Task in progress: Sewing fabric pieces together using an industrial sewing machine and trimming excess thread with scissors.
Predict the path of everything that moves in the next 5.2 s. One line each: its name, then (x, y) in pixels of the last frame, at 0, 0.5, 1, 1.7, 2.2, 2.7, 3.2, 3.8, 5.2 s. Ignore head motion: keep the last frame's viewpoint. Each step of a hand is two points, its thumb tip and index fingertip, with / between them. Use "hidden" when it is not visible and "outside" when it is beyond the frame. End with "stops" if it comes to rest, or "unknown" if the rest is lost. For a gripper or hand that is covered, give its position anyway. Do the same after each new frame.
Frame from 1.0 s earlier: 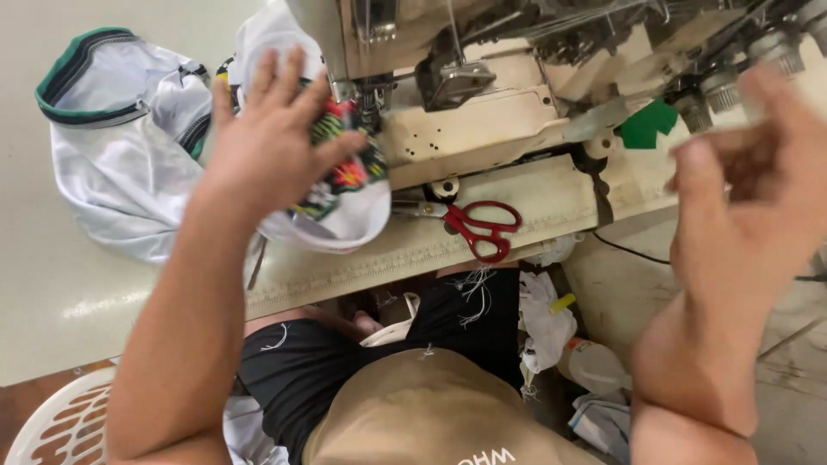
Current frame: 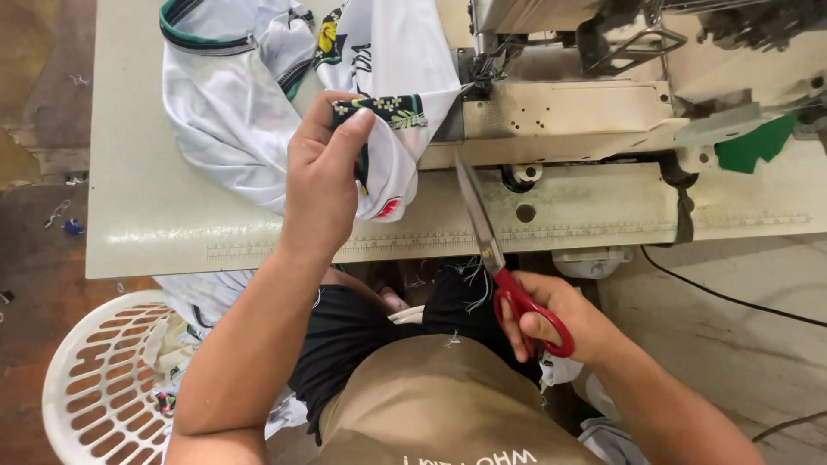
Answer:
red-handled scissors: (499, 274) (485, 235) (512, 233) (562, 211) (558, 195) stops
white jersey with floral print: (304, 103) (308, 111) (297, 108) (299, 252) hidden hidden hidden hidden hidden
white garment with green trim: hidden hidden hidden hidden hidden hidden (194, 408) (207, 401) (283, 422)
left hand: (364, 114)/(371, 107) (372, 108)/(378, 114) (360, 199)/(395, 183) (336, 268)/(290, 205) unknown
right hand: (519, 320)/(503, 319) (494, 292)/(503, 279) (563, 271)/(540, 296) (572, 256)/(602, 233) (531, 326)/(535, 323) (341, 341)/(321, 318) (397, 269)/(405, 246) (366, 300)/(380, 279) (393, 357)/(389, 317)

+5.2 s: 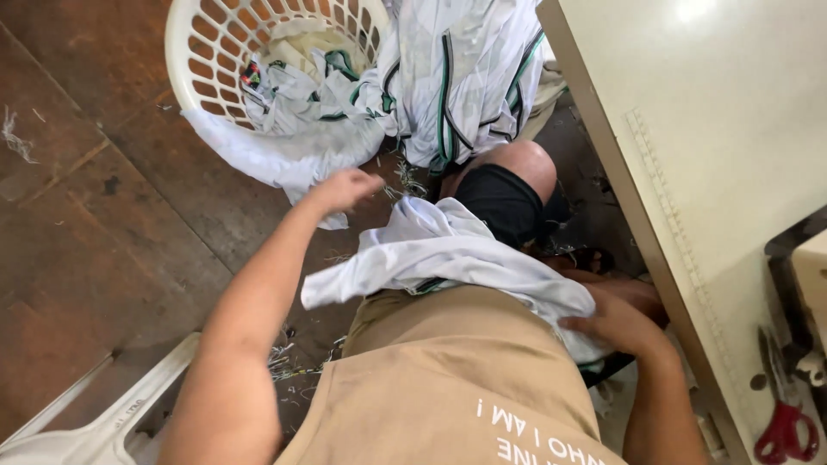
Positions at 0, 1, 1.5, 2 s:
white garment with green trim: (446, 258) (439, 229) stops
white garment with green trim: (295, 149) (317, 135) (305, 214) (473, 292)
left hand: (376, 183)/(365, 184) (326, 150)/(315, 151) (263, 266)/(270, 261) (433, 306)/(435, 274)
right hand: (547, 320)/(553, 285) (525, 237)/(538, 236) (497, 269)/(521, 206) (550, 310)/(549, 277)

